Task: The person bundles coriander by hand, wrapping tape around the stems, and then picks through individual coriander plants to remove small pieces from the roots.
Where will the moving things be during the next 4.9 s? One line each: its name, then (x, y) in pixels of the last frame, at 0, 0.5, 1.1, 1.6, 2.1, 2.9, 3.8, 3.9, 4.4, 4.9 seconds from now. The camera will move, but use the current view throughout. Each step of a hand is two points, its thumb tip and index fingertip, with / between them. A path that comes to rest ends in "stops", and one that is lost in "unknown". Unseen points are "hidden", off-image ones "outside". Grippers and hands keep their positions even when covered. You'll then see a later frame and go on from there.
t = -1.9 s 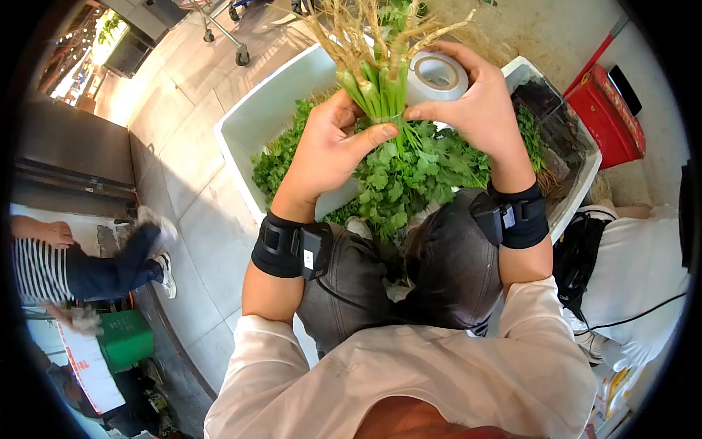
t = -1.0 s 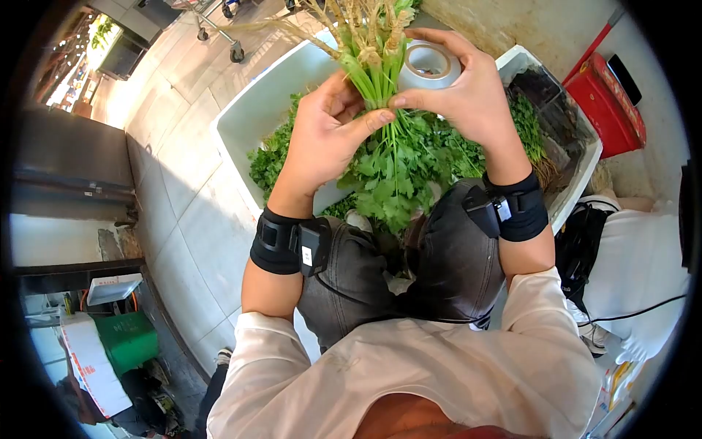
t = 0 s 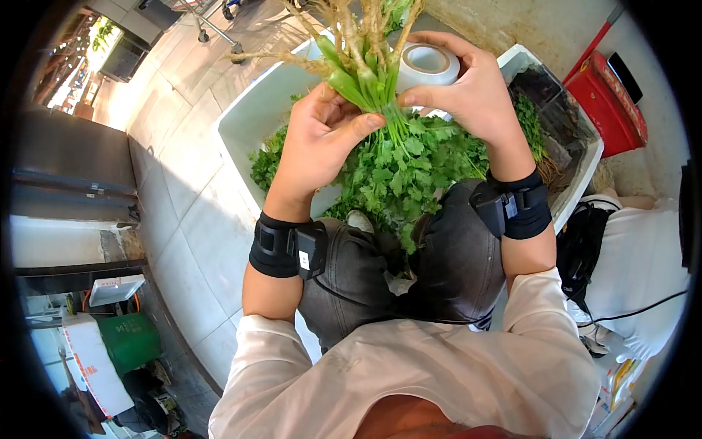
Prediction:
left hand: (381, 114)/(372, 71) (388, 121)/(378, 74) (372, 105)/(370, 78) (384, 111)/(369, 61) (389, 113)/(379, 70) (386, 110)/(380, 76) (394, 108)/(380, 63) stops
right hand: (398, 97)/(407, 45) (391, 106)/(402, 48) (390, 99)/(402, 45) (398, 96)/(409, 41) (385, 99)/(396, 43) (390, 97)/(403, 38) (399, 92)/(408, 28) (398, 92)/(408, 30) (400, 90)/(409, 31) (395, 96)/(400, 40)

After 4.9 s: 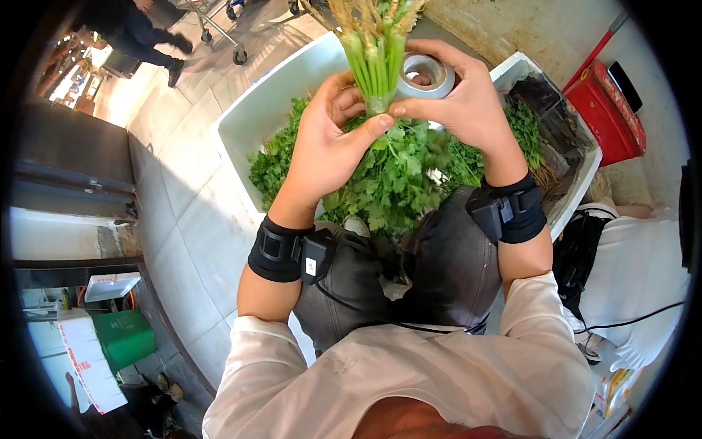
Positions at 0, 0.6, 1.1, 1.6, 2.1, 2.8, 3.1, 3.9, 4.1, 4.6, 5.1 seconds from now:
bunch of coriander with roots: (386, 126) (386, 119) (383, 123) (402, 139) (329, 127) (267, 129) (249, 135) (224, 173) (224, 175) (297, 134) (266, 164)
roll of clear tape: (424, 77) (423, 73) (426, 75) (460, 57) (424, 107) (409, 120) (405, 123) stops
left hand: (393, 116)/(374, 72) (390, 109)/(377, 74) (393, 116)/(380, 79) (395, 122)/(393, 91) (325, 82)/(323, 65) (240, 105)/(239, 105) (240, 108)/(241, 109) (235, 114)/(246, 111) (220, 120)/(230, 117) (194, 164)/(193, 173) (185, 174)/(181, 173)
right hand: (395, 105)/(401, 48) (399, 97)/(409, 46) (402, 89)/(415, 57) (442, 69)/(466, 54) (415, 122)/(422, 107) (409, 140)/(406, 122) (379, 75)/(374, 57) (295, 163)/(286, 134) (287, 170)/(282, 146) (300, 123)/(321, 98) (262, 130)/(271, 121)

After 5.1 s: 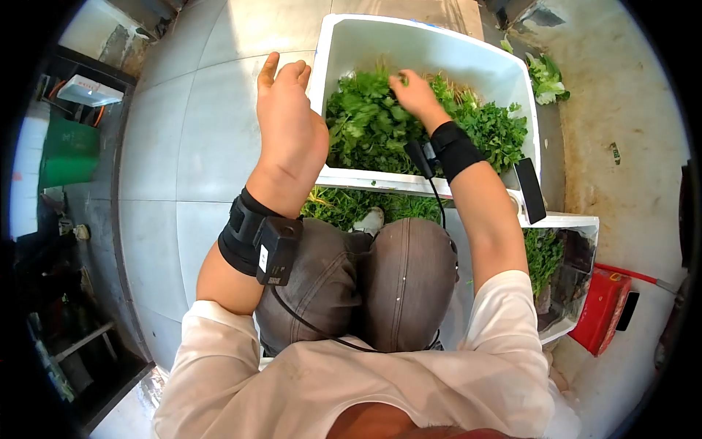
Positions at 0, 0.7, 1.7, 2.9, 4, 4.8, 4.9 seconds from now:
bunch of coriander with roots: (371, 115) (444, 156) hidden hidden hidden hidden hidden
single coriander plant: hidden hidden (495, 268) (589, 321) (548, 261) (554, 255) (554, 255)
left hand: (299, 63)/(283, 51) (345, 48)/(337, 27) (564, 233)/(567, 229) (581, 301)/(594, 296) (575, 237)/(575, 217) (567, 240)/(578, 223) (566, 239)/(577, 222)
right hand: (389, 74)/(400, 71) (540, 257)/(538, 241) (494, 288)/(499, 279) (592, 338)/(617, 345) (556, 258)/(563, 239) (568, 255)/(576, 245) (571, 258)/(578, 246)

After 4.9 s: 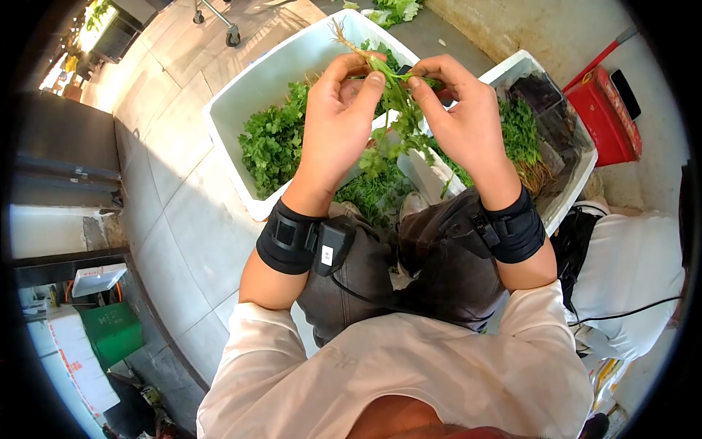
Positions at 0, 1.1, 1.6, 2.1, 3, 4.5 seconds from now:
single coriander plant: (397, 97) (409, 129) (395, 123) (380, 103) (396, 86) (389, 120)
left hand: (380, 75)/(383, 56) (414, 88)/(409, 85) (380, 71)/(385, 67) (344, 50)/(347, 51) (366, 57)/(374, 56) (399, 95)/(398, 91)
right hand: (415, 80)/(414, 67) (421, 78)/(418, 65) (453, 58)/(450, 50) (397, 115)/(395, 87) (412, 95)/(402, 77) (458, 54)/(457, 42)

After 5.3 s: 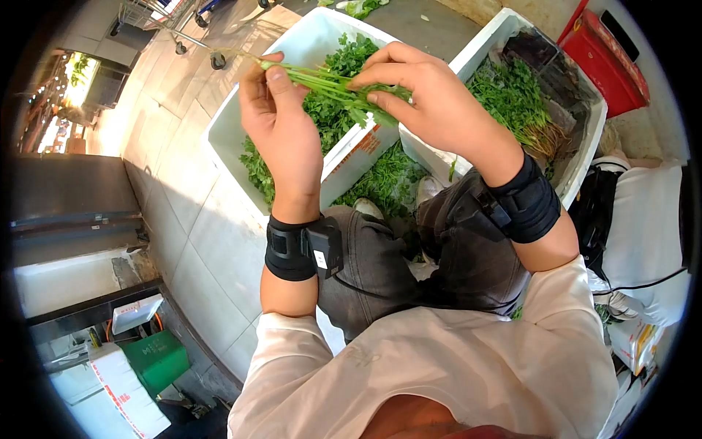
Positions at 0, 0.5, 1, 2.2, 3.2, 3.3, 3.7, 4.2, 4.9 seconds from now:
single coriander plant: (329, 86) (340, 85) (352, 93) (352, 110) (345, 115) (343, 122) (326, 93) (348, 98) (404, 85)
left hand: (271, 67)/(277, 55) (293, 62)/(301, 48) (303, 60)/(310, 49) (320, 56)/(328, 48) (300, 56)/(312, 47) (292, 58)/(306, 52) (282, 60)/(296, 50) (295, 55)/(307, 49) (375, 31)/(385, 27)
right hand: (375, 92)/(362, 78) (374, 95)/(367, 79) (378, 89)/(374, 89) (375, 89)/(372, 93) (366, 97)/(364, 99) (367, 92)/(365, 98) (383, 127)/(375, 111) (395, 97)/(379, 86) (415, 79)/(415, 71)

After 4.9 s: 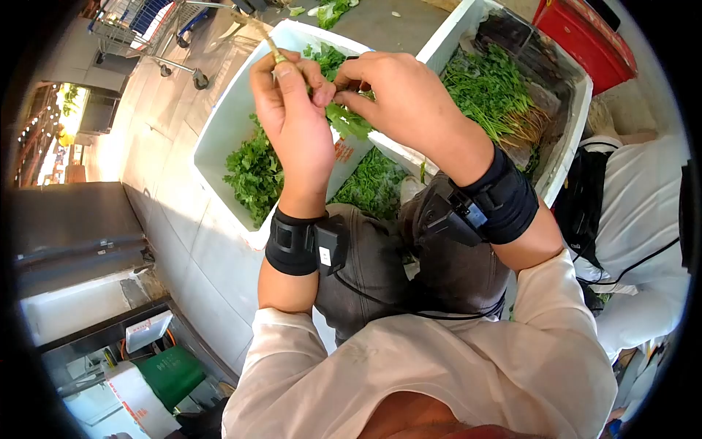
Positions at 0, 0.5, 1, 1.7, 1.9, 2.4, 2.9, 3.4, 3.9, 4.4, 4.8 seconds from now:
single coriander plant: (329, 104) (304, 112) (255, 122) (266, 112) (266, 114) (268, 123) (346, 93) (428, 66) (435, 69) (468, 88) (426, 63)
single coriander plant: hidden hidden hidden hidden hidden hidden hidden (460, 152) (469, 129) (478, 97) (481, 105)
left hand: (285, 61)/(295, 53) (256, 71)/(265, 67) (204, 103)/(213, 96) (219, 102)/(228, 92) (219, 105)/(231, 92) (224, 101)/(231, 90) (336, 71)/(344, 60) (420, 51)/(413, 41) (458, 57)/(453, 47) (485, 96)/(481, 79) (451, 64)/(447, 58)
right hand: (345, 93)/(346, 84) (367, 96)/(370, 87) (393, 150)/(388, 142) (316, 108)/(314, 88) (312, 109)/(312, 95) (337, 97)/(337, 89) (456, 87)/(433, 79) (473, 160)/(474, 149) (487, 129)/(487, 119) (492, 92)/(493, 72) (502, 91)/(507, 68)

